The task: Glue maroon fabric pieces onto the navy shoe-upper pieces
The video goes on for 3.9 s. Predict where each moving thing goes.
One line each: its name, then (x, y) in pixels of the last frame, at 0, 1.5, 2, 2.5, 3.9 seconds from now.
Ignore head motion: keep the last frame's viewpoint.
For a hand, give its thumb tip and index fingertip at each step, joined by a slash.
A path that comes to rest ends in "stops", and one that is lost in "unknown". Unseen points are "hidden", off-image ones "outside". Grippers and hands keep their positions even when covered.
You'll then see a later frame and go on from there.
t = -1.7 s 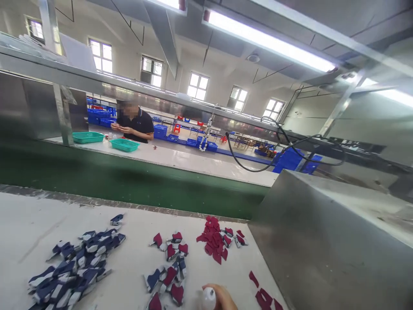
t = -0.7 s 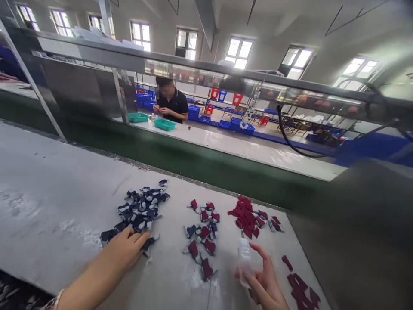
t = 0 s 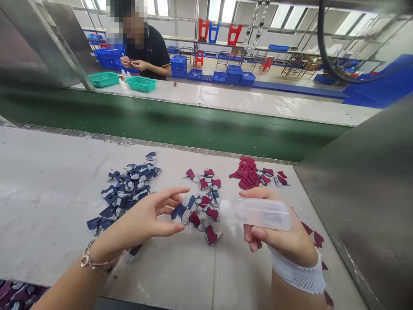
translucent plastic glue bottle: (257, 214) (238, 238) (235, 238) (234, 240) (243, 234)
navy and grey shoe-upper piece: (179, 212) (202, 223) (202, 222) (203, 218) (202, 215)
left hand: (185, 224)/(189, 194) (215, 239)/(209, 210) (212, 237)/(208, 208) (203, 231)/(206, 204) (205, 222)/(206, 200)
right hand: (251, 227)/(241, 197) (213, 230)/(224, 228) (214, 230)/(232, 235) (212, 234)/(233, 244) (222, 226)/(230, 226)

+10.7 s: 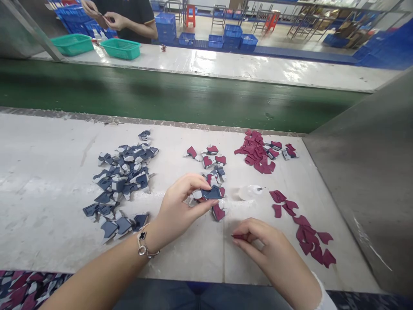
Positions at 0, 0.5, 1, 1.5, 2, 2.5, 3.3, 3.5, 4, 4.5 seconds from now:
navy and grey shoe-upper piece: (210, 193) (211, 193) (213, 194) (213, 195) (213, 200) (214, 199) (218, 202) stops
maroon fabric piece: (239, 236) (256, 226) (273, 215) (290, 204) (235, 256) (226, 243) (223, 206) (222, 206) stops
maroon fabric piece: (277, 196) (277, 196) (277, 197) (266, 193) stops
left hand: (215, 200)/(210, 191) (215, 199)/(210, 190) (217, 200)/(212, 192) (216, 201)/(211, 192) (218, 207)/(213, 197) (220, 208)/(213, 195) (223, 213)/(222, 202) (222, 213)/(221, 202) (221, 215)/(221, 204) (220, 215)/(221, 206)
right hand: (236, 236)/(237, 242) (279, 176)/(277, 170) (274, 194)/(277, 194) (285, 206)/(284, 204) (239, 257)/(230, 248) (230, 236)/(225, 231) (230, 203)/(235, 211) (229, 203)/(235, 210) (231, 199)/(225, 193) (226, 201)/(220, 195)

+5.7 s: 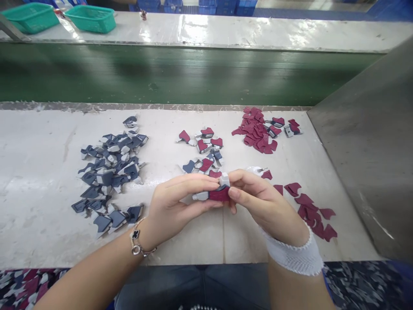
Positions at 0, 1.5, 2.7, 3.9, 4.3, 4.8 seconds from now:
left hand: (218, 203)/(223, 186) (215, 205)/(215, 184) (215, 207)/(219, 193) (213, 207)/(216, 197) (215, 207)/(214, 193) (216, 207)/(219, 194)
right hand: (225, 187)/(219, 185) (228, 198)/(221, 179) (233, 194)/(230, 173) (227, 198)/(220, 189) (225, 191)/(218, 181) (230, 196)/(223, 181)

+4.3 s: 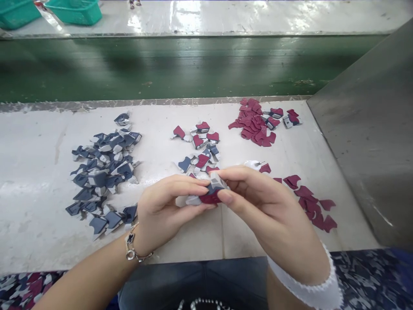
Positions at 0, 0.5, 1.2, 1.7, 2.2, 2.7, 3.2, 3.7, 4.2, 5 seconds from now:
navy and grey shoe-upper piece: (214, 188) (215, 188) (214, 189) (210, 185) (217, 201) (212, 201) (213, 195) stops
maroon fabric piece: (210, 197) (212, 197) (212, 199) (210, 191) (213, 206) (214, 204) (215, 203) (211, 200) stops
left hand: (211, 204)/(208, 191) (211, 205)/(213, 191) (210, 206)/(212, 193) (207, 200)/(204, 185) (212, 210)/(214, 184) (218, 214)/(218, 190) (213, 207)/(222, 190) (211, 207)/(218, 189) (214, 207)/(219, 174) (217, 211)/(217, 164)
right hand: (219, 188)/(212, 178) (224, 193)/(217, 178) (223, 194)/(217, 179) (220, 192)/(209, 167) (226, 204)/(208, 198) (227, 207)/(206, 200) (234, 205)/(220, 188) (231, 207)/(213, 191) (231, 205)/(215, 190) (227, 205)/(220, 199)

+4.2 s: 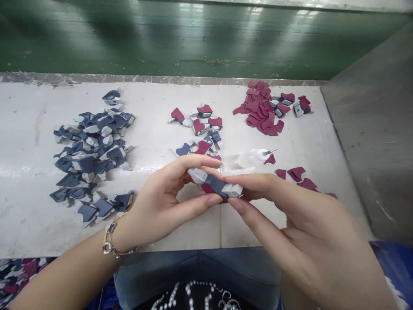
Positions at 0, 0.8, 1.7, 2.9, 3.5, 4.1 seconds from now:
navy and grey shoe-upper piece: (216, 184) (213, 184) (219, 189) (219, 191) (222, 193) (262, 211)
maroon fabric piece: (208, 189) (208, 191) (213, 189) (213, 191) (215, 193) (201, 184)
left hand: (216, 199)/(224, 161) (218, 203)/(222, 150) (213, 205)/(232, 160) (212, 207)/(234, 164) (213, 208)/(233, 166) (197, 190)/(215, 156)
right hand: (236, 198)/(219, 180) (231, 197)/(223, 190) (243, 203)/(228, 210) (244, 207)/(225, 218) (237, 204)/(231, 214) (277, 216)/(281, 217)

